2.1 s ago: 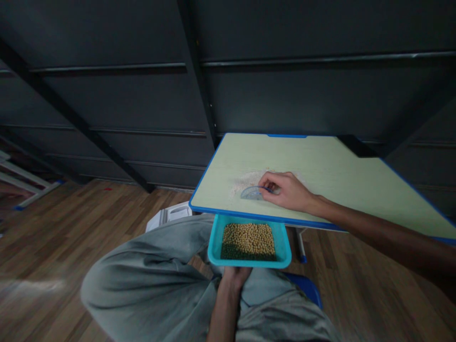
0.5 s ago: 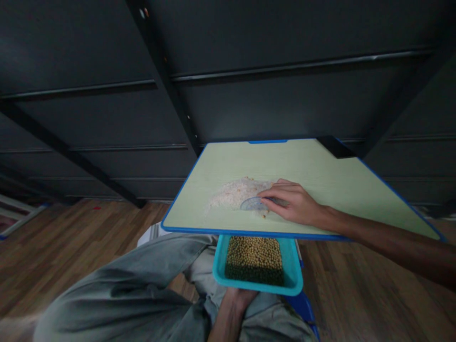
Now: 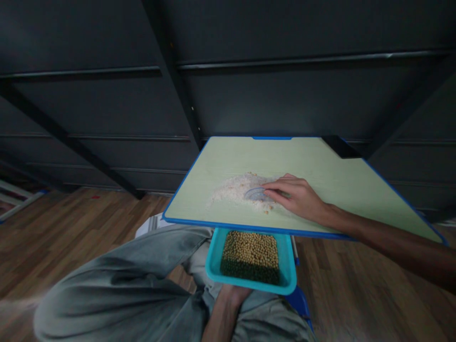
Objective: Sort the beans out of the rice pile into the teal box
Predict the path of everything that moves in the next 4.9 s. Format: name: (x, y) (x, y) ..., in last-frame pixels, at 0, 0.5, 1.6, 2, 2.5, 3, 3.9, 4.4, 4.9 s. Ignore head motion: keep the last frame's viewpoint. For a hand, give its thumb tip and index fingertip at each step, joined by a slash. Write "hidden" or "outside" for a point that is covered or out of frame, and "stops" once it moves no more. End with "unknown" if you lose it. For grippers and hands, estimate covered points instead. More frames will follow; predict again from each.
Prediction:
clear plastic protractor: (257, 194) (257, 204) (255, 214) (255, 215) (255, 217) (254, 217) (257, 205) (263, 184) (258, 197)
right hand: (269, 195)/(260, 189) (269, 203)/(259, 198) (269, 213)/(259, 207) (269, 214)/(259, 207) (269, 216)/(259, 209) (268, 217)/(259, 209) (270, 205)/(260, 199) (275, 185)/(267, 180) (270, 196)/(261, 190)

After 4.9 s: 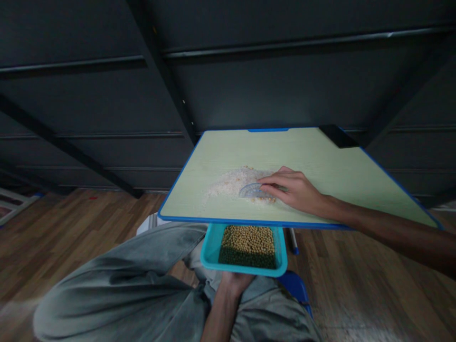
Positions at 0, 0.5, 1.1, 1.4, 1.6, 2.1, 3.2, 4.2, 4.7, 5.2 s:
teal plastic box of beans: (244, 247) (244, 247) (244, 247) (245, 247) (245, 247) (244, 246) (244, 246) (244, 246) (255, 253) (269, 257)
clear plastic protractor: (254, 191) (254, 193) (253, 203) (252, 207) (252, 209) (253, 199) (254, 194) (252, 212) (262, 209) (268, 211)
left hand: (240, 243)/(244, 232) (240, 243)/(244, 233) (240, 243)/(245, 232) (241, 242)/(245, 231) (242, 243)/(245, 230) (240, 242)/(243, 233) (241, 243)/(245, 233) (241, 240)/(246, 230) (244, 248)/(246, 238) (253, 252)/(254, 250)
right hand: (265, 190)/(256, 184) (266, 194)/(257, 188) (265, 201)/(255, 197) (265, 204)/(255, 200) (265, 207)/(256, 202) (266, 199)/(256, 194) (265, 194)/(255, 187) (265, 213)/(255, 205) (272, 207)/(262, 201) (277, 206)/(264, 202)

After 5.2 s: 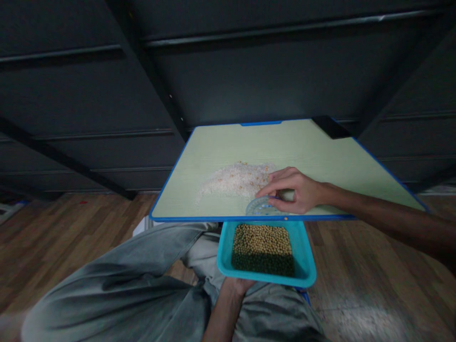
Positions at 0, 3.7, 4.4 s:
right hand: (272, 201)/(258, 198) (264, 201)/(251, 193) (269, 201)/(255, 194)

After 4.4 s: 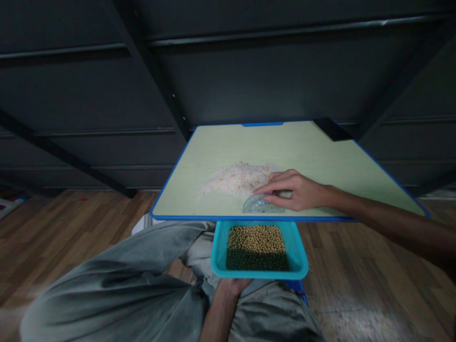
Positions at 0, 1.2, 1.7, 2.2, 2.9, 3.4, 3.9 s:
clear plastic protractor: (259, 204) (254, 189) (254, 202) (256, 197) (259, 207) (261, 207) (264, 205)
right hand: (270, 202)/(256, 195) (266, 187)/(251, 180) (265, 199)/(250, 194) (266, 195)/(254, 189) (271, 204)/(259, 198) (271, 203)/(259, 197) (270, 200)/(259, 196)

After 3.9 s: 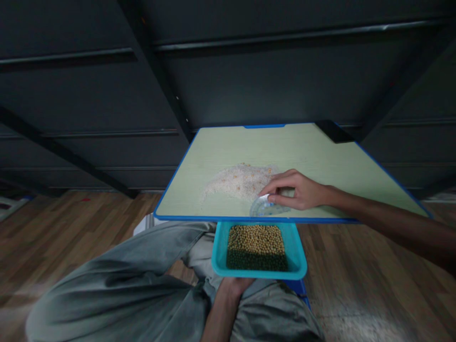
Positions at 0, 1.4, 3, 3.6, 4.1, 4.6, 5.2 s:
clear plastic protractor: (266, 206) (255, 185) (259, 200) (258, 208) (263, 213) (262, 209) (263, 190)
right hand: (272, 201)/(261, 197) (266, 183)/(254, 175) (269, 197)/(258, 193) (269, 206)/(255, 199) (275, 210)/(261, 202) (273, 205)/(263, 204) (274, 187)/(266, 184)

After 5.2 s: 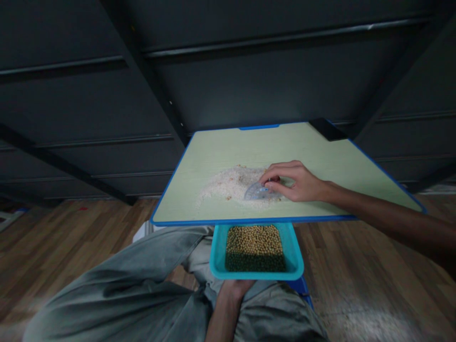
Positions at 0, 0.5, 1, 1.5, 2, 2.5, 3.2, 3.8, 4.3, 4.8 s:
clear plastic protractor: (259, 192) (260, 205) (270, 204) (268, 204) (264, 177) (261, 181) (255, 191) (254, 203) (253, 208) (251, 213)
left hand: (242, 245)/(248, 240) (241, 245)/(246, 241) (244, 250)/(246, 248) (244, 250)/(247, 247) (244, 246)/(249, 240) (244, 246)/(251, 241) (248, 247)/(250, 237) (243, 245)/(248, 240) (245, 245)/(251, 240) (246, 243)/(250, 231)
right hand: (269, 188)/(262, 185) (269, 199)/(261, 197) (276, 199)/(267, 196) (274, 200)/(265, 197) (272, 174)/(261, 169) (266, 177)/(258, 172) (264, 188)/(251, 182) (263, 200)/(248, 195) (263, 206)/(248, 200) (262, 209)/(246, 204)

